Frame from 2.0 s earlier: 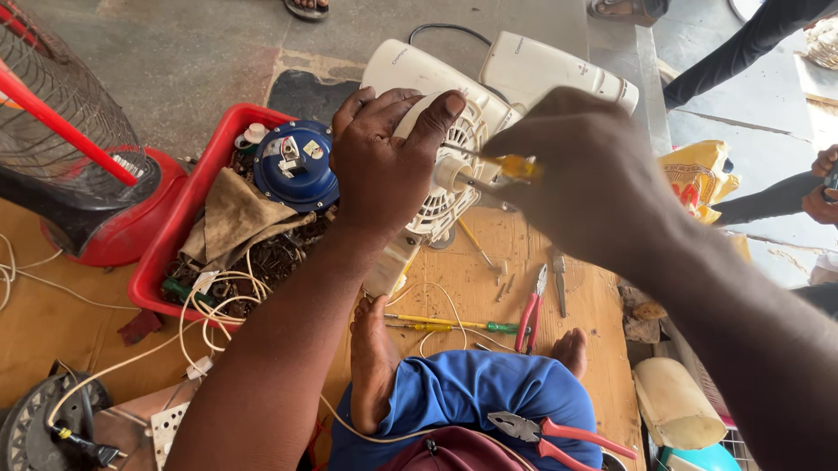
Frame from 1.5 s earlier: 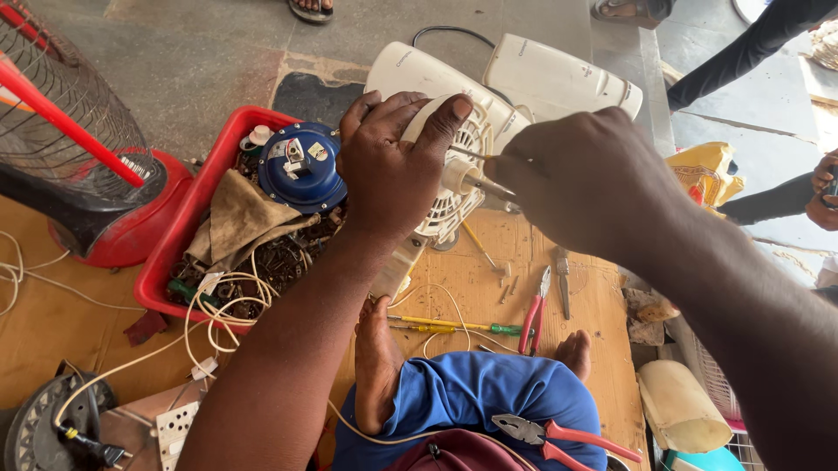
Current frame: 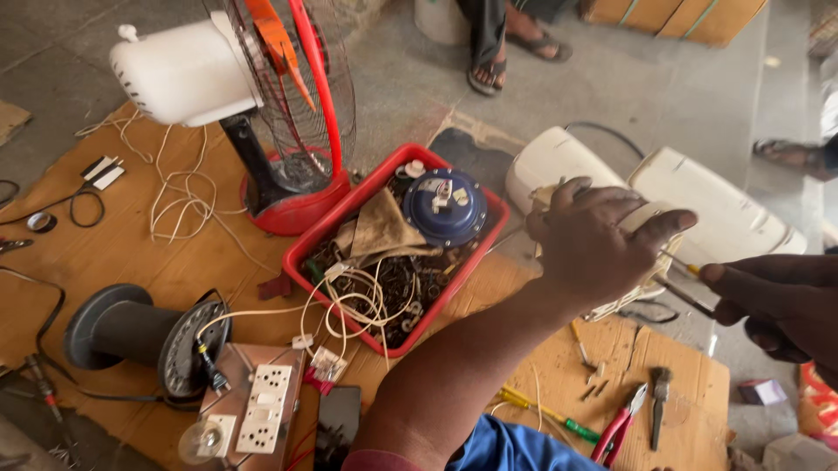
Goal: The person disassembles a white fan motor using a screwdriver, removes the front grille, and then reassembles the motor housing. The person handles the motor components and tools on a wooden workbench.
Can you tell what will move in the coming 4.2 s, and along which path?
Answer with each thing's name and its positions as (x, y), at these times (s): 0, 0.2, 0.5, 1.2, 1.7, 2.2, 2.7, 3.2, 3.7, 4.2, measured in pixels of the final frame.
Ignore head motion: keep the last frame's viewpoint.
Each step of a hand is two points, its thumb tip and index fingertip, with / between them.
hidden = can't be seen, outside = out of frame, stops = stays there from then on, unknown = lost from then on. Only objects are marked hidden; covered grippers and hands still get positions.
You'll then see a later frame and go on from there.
white fan motor with round grille: (631, 255) (640, 251) (642, 246) (637, 266) (644, 270) (663, 255) (669, 257) (667, 260) (651, 276) (703, 286)
small yellow-handled screwdriver: (694, 271) (696, 278) (712, 274) (683, 284) (698, 295) (730, 303) (739, 299) (753, 315) (703, 297) (741, 333)
left hand: (686, 228)/(633, 211) (690, 231)/(635, 210) (692, 228)/(649, 216) (649, 216)/(643, 224) (650, 212)/(640, 240) (733, 253)/(682, 232) (732, 252)/(689, 228) (692, 260)/(725, 249) (699, 229)/(665, 238) (764, 302)/(735, 270)
right hand: (718, 282)/(728, 307) (717, 286)/(719, 275) (724, 295)/(725, 281) (732, 317)/(710, 292) (718, 290)/(716, 331) (757, 303)/(748, 335) (781, 310)/(775, 324) (761, 352)/(753, 308) (740, 314)/(723, 312) (754, 384)/(753, 350)

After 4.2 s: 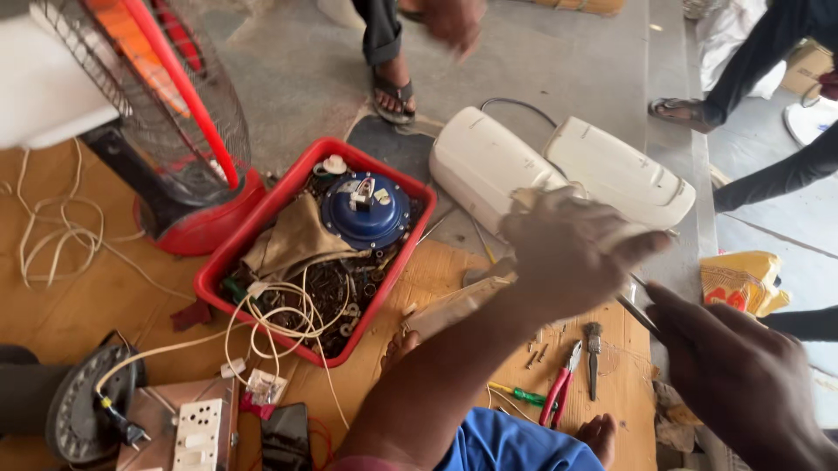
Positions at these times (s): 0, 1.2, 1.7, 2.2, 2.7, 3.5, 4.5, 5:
white fan motor with round grille: (605, 246) (593, 267) (584, 270) (531, 245) (542, 246) (524, 247) (531, 243) (523, 241)
small yellow-handled screwdriver: (642, 284) (649, 325) (619, 288) (556, 289) (555, 297) (526, 299) (546, 290) (587, 303)
left hand: (655, 253)/(630, 226) (660, 266)/(628, 263) (611, 232)/(600, 229) (558, 183)/(545, 188) (569, 185)/(553, 199) (533, 196)/(523, 201) (544, 194)/(528, 192) (554, 203)/(522, 181)
right hand: (657, 328)/(653, 297) (669, 363)/(673, 331) (649, 320)/(632, 300) (576, 315)/(573, 292) (569, 319)/(568, 291) (543, 304)/(519, 323) (554, 306)/(564, 321) (591, 295)/(573, 276)

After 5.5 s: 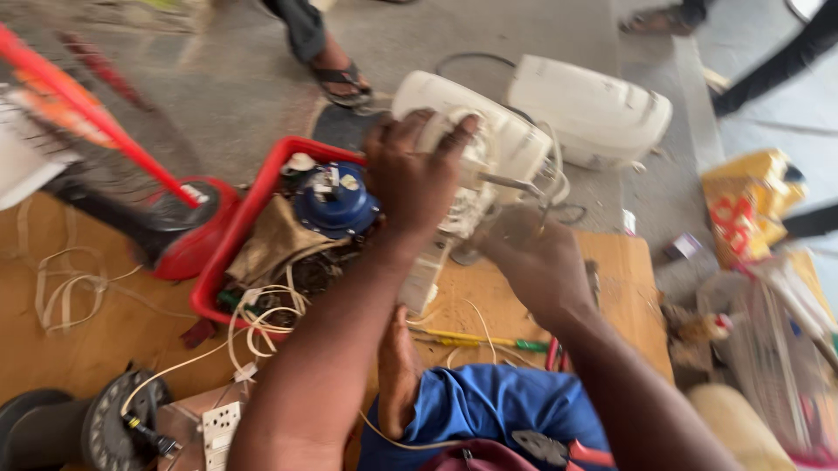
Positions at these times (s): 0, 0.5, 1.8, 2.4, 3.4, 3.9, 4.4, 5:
white fan motor with round grille: (458, 175) (461, 140) (447, 148) (408, 196) (363, 192) (385, 184) (388, 186) (391, 188)
small yellow-handled screwdriver: (534, 225) (523, 181) (526, 176) (509, 242) (428, 221) (442, 222) (455, 217) (463, 216)
left hand: (475, 127)/(433, 120) (477, 112)/(437, 112) (469, 112)/(451, 117) (426, 152)/(393, 139) (358, 141)/(357, 140) (384, 132)/(376, 131) (390, 136)/(377, 133) (396, 135)/(380, 128)
right hand: (484, 236)/(492, 238) (481, 179)/(481, 193) (491, 186)/(496, 183) (473, 237)/(474, 234) (394, 224)/(393, 209) (408, 210)/(413, 204) (418, 214)/(417, 206) (423, 218)/(428, 210)

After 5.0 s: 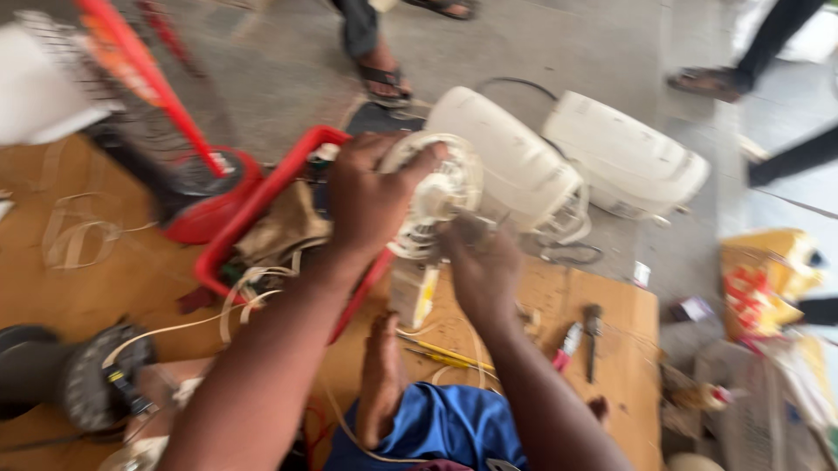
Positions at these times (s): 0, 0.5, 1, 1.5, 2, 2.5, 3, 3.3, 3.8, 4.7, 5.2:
white fan motor with round grille: (427, 199) (427, 193) (433, 193) (433, 194) (463, 206) (488, 217) (512, 203) (511, 207) (508, 206) (486, 224) (490, 217)
small yellow-handled screwdriver: (487, 238) (499, 250) (497, 241) (495, 242) (515, 250) (544, 287) (562, 268) (548, 263) (543, 265) (536, 281) (538, 272)
left hand: (443, 149)/(428, 139) (443, 154)/(428, 140) (447, 153)/(433, 146) (448, 152)/(434, 143) (480, 172)/(449, 148) (516, 191)/(489, 160) (527, 181)/(503, 153) (519, 193)/(498, 167) (521, 190)/(497, 161) (515, 190)/(482, 165) (512, 189)/(483, 162)
right hand: (447, 233)/(453, 226) (516, 274)/(518, 243) (508, 259)/(512, 235) (504, 259)/(508, 234) (545, 267)/(537, 281) (562, 273)/(546, 284) (574, 261)/(569, 287) (567, 288)/(578, 293) (563, 294)/(554, 276) (530, 291)/(542, 271) (539, 284)/(537, 268)

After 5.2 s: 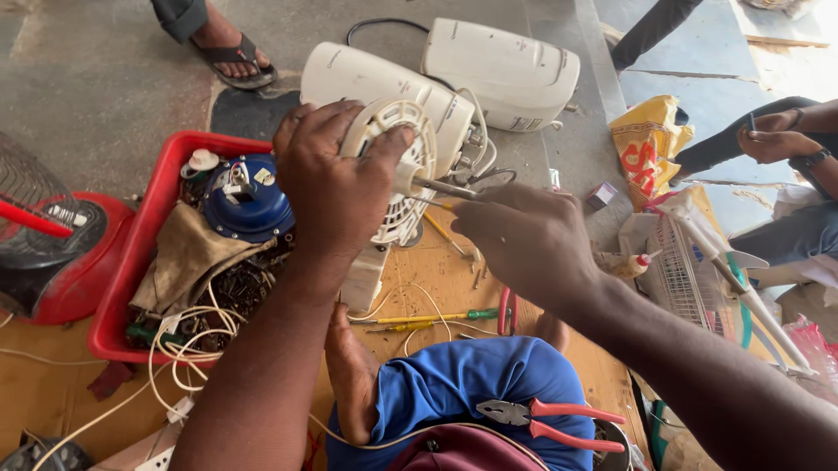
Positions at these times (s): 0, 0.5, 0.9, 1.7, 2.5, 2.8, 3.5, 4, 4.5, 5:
white fan motor with round grille: (390, 170) (400, 169) (401, 171) (421, 190) (432, 184) (452, 177) (470, 165) (451, 162) (452, 158) (457, 151)
small yellow-handled screwdriver: (453, 211) (457, 213) (453, 206) (468, 250) (484, 237) (494, 238) (526, 241) (513, 231) (521, 223) (509, 221)
left hand: (401, 132)/(362, 113) (409, 130)/(373, 111) (410, 127)/(372, 108) (444, 152)/(402, 123) (468, 157)/(420, 130) (487, 156)/(441, 132) (505, 151)/(465, 122) (491, 144)/(446, 124) (503, 143)/(457, 123) (499, 133)/(458, 107)
right hand: (458, 222)/(451, 207) (467, 229)/(457, 219) (481, 233)/(456, 219) (478, 258)/(468, 234) (510, 247)/(494, 257) (517, 259)/(505, 240) (531, 230)/(521, 254) (545, 267)/(516, 240) (531, 229)/(532, 223) (520, 240)/(516, 216)

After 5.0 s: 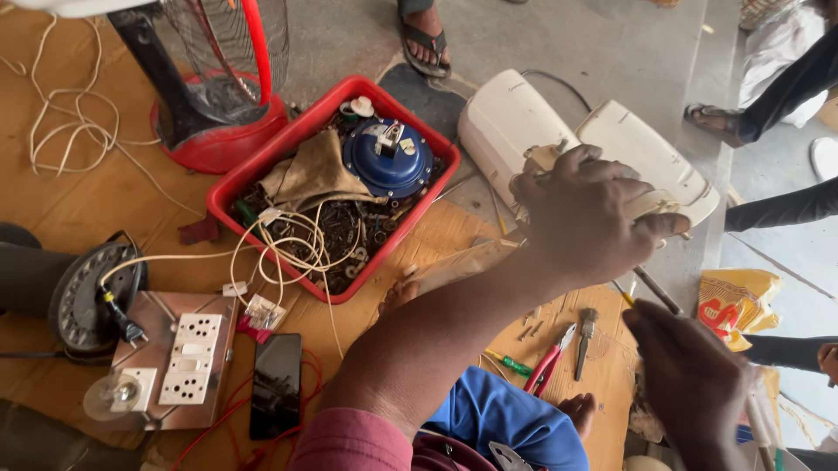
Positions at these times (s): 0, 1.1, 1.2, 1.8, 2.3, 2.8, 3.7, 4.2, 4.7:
white fan motor with round grille: (626, 220) (620, 226) (617, 224) (619, 239) (613, 236) (619, 255) (641, 266) (594, 252) (626, 278)
small yellow-handled screwdriver: (628, 301) (613, 310) (611, 311) (608, 308) (604, 310) (605, 333) (621, 353) (599, 324) (588, 348)
left hand: (683, 225)/(643, 187) (691, 234)/(646, 195) (674, 238)/(628, 207) (664, 247)/(636, 201) (664, 240)/(633, 197) (666, 271)/(632, 225) (685, 280)/(647, 237) (654, 248)/(620, 213) (657, 249)/(636, 258)
right hand: (630, 322)/(636, 300) (623, 327)/(622, 314) (622, 341)/(621, 326) (617, 345)/(615, 318) (614, 348)/(611, 327) (600, 395)/(595, 375) (632, 376)/(631, 342) (594, 353)/(597, 330) (591, 374)/(597, 352)

